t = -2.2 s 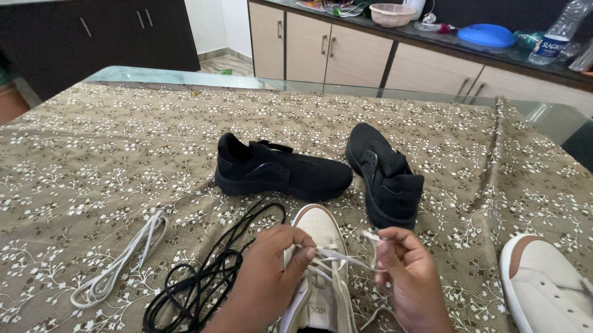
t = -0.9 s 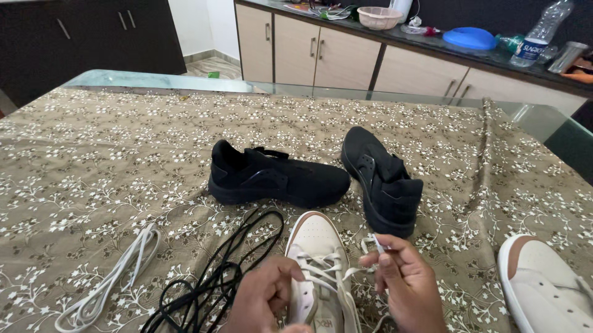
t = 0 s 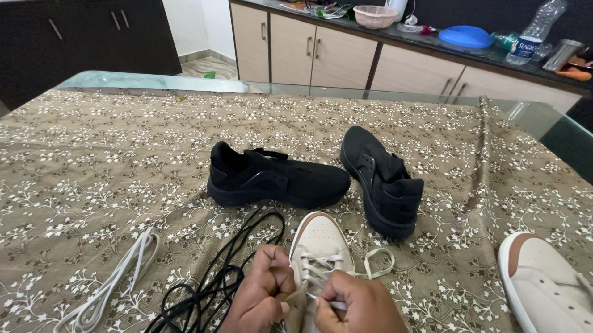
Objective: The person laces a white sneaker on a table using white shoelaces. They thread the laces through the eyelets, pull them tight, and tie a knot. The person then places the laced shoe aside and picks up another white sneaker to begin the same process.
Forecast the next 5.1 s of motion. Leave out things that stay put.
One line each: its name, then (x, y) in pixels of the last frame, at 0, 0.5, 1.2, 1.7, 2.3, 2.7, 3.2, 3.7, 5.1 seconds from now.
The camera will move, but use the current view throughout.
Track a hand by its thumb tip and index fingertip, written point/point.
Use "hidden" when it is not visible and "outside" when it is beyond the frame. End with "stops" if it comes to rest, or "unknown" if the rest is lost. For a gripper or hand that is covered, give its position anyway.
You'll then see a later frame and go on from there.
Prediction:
white sneaker with brown toe trim: (317, 276) (318, 277) (323, 279) (322, 289) stops
left hand: (277, 309)/(285, 267) (279, 306)/(281, 259) (303, 296)/(303, 292) (288, 268)/(289, 271) (229, 236)/(235, 238) (299, 287)/(287, 293) (247, 240)/(262, 260) (250, 240)/(258, 263) (291, 279)/(276, 272)
right hand: (322, 306)/(330, 302) (321, 305)/(323, 299) (332, 307)/(318, 299) (387, 284)/(370, 257) (392, 232)/(379, 245) (419, 223)/(375, 245) (382, 253)/(373, 250) (360, 270)/(354, 260) (354, 283)/(345, 273)

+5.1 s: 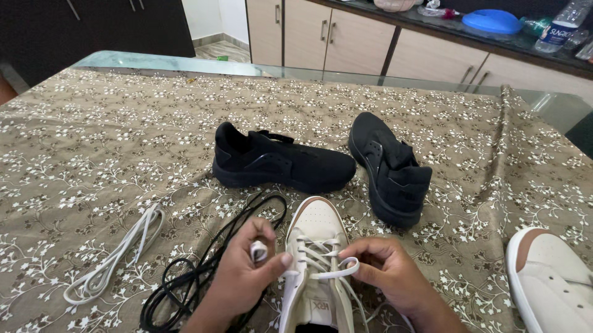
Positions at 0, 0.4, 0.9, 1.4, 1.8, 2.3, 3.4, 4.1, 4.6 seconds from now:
white shoelace: (320, 265) (318, 264) (314, 260) (316, 259) (329, 264) (350, 276) (321, 259) stops
tangled black shoelaces: (201, 276) (201, 276) (201, 276) (201, 276) (201, 276) (201, 276) (201, 276) (200, 305) (199, 307)
left hand: (288, 258)/(273, 251) (289, 263)/(277, 281) (240, 217)/(245, 239) (265, 234)/(250, 232) (302, 303)/(310, 259) (308, 317)/(321, 270) (214, 276)/(206, 274) (180, 246)/(166, 231) (216, 275)/(211, 271)
right hand: (351, 267)/(344, 257) (354, 265)/(346, 256) (349, 274)/(341, 258) (349, 286)/(350, 270) (353, 279)/(358, 284) (474, 225)/(483, 225) (372, 269)/(380, 274) (370, 273)/(378, 279) (370, 274)/(376, 281)

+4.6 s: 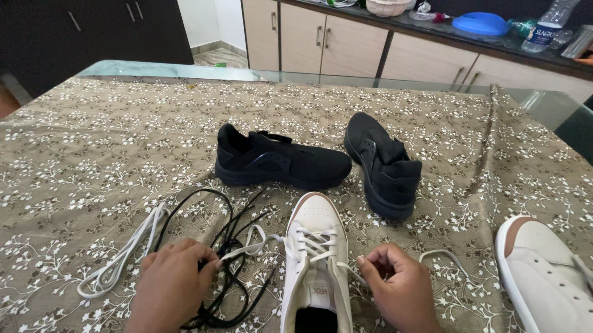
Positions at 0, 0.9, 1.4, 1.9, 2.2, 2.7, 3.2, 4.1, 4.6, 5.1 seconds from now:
white shoelace: (317, 248) (317, 248) (325, 250) (326, 242) (325, 240) (324, 240) (319, 259) (317, 255) (320, 253) (329, 261)
left hand: (218, 264)/(213, 261) (264, 280)/(272, 269) (331, 265)/(319, 250) (337, 279)/(331, 273) (339, 280)/(335, 272) (340, 281)/(332, 257) (303, 300)/(309, 247) (300, 295)/(292, 252) (300, 296)/(293, 249) (302, 296)/(307, 253)
right hand: (361, 260)/(367, 266) (373, 256)/(379, 260) (327, 280)/(339, 260) (361, 274)/(352, 256) (357, 275)/(353, 264) (352, 278)/(346, 270) (365, 261)/(358, 262) (368, 264)/(364, 278) (368, 268)/(373, 263) (446, 265)/(441, 284)

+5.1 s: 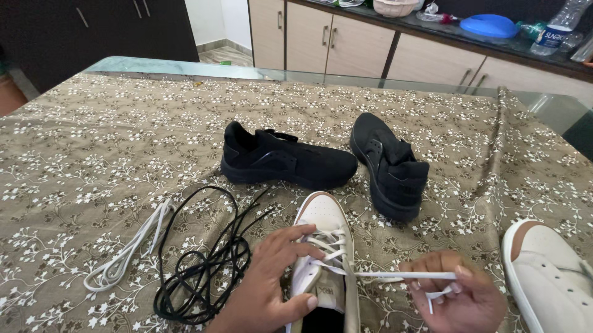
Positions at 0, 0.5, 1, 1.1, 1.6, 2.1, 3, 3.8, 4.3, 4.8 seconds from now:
white sneaker with brown toe trim: (323, 266) (325, 266) (325, 267) (325, 267) (324, 269) (324, 265) (316, 254) stops
white shoelace: (337, 264) (331, 256) (333, 259) (332, 259) (336, 258) (332, 253) (315, 243) stops
left hand: (311, 299)/(316, 255) (306, 293)/(310, 253) (304, 280)/(312, 249) (295, 271)/(303, 242) (295, 263)/(293, 251) (308, 292)/(283, 289) (284, 275)/(288, 283) (289, 273)/(288, 284) (295, 280)/(286, 286) (291, 271)/(299, 280)
right hand: (458, 272)/(452, 291) (374, 301)/(372, 313) (393, 256)/(401, 250) (406, 260)/(412, 249) (452, 254)/(456, 248) (374, 228)/(378, 214) (319, 277)/(318, 266) (318, 282)/(326, 277) (315, 283)/(323, 277) (304, 284)/(314, 279)

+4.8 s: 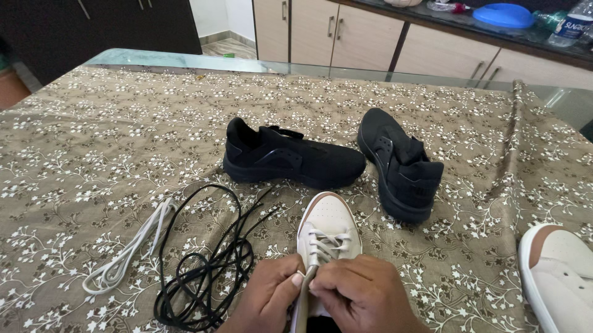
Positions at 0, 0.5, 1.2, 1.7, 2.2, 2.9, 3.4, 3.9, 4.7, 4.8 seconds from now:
white sneaker with brown toe trim: (324, 261) (327, 267) (329, 266) (329, 267) (329, 267) (326, 266) (327, 266) (331, 265) (331, 271) (331, 271)
white shoelace: (325, 250) (325, 259) (330, 261) (330, 261) (327, 254) (330, 253) (330, 253) (330, 253) (337, 259) (336, 260)
left hand: (297, 278)/(305, 287) (287, 259)/(290, 269) (292, 259)/(290, 266) (265, 241)/(272, 265) (286, 277)/(270, 221) (310, 318)/(322, 240) (314, 311)/(322, 257) (315, 313)/(318, 251) (309, 269)/(310, 270) (309, 269)/(307, 270)
right hand: (311, 292)/(322, 287) (331, 312)/(337, 245) (357, 314)/(344, 228) (354, 308)/(341, 232) (351, 306)/(338, 252) (337, 305)/(336, 281) (342, 320)/(350, 248) (351, 297)/(358, 258) (382, 289)/(372, 295) (386, 281)/(378, 299)

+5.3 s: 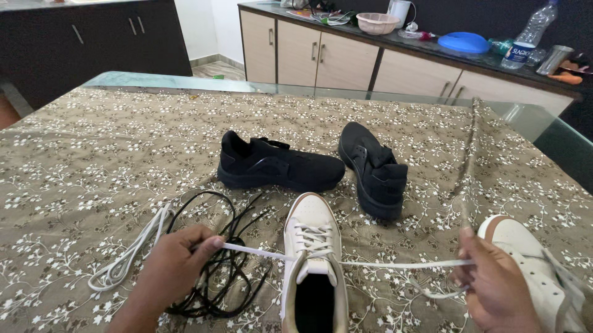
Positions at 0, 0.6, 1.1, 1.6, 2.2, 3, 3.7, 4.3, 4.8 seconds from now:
white shoelace: (314, 248) (318, 245) (318, 245) (318, 247) (317, 245) (320, 244) (314, 240) (322, 237) (322, 236)
left hand: (219, 239)/(215, 252) (257, 263)/(256, 241) (277, 272)/(288, 270) (250, 240)/(263, 233) (234, 249)/(252, 234) (237, 202)/(246, 194) (316, 236)/(315, 239) (319, 235)/(318, 237) (312, 236)/(313, 242)
right hand: (473, 235)/(465, 252) (367, 265)/(369, 251) (368, 273)/(352, 276) (435, 249)/(414, 242) (467, 261)/(449, 245) (445, 213)/(439, 212) (322, 245)/(319, 239) (334, 237)/(327, 250) (342, 230)/(333, 227)

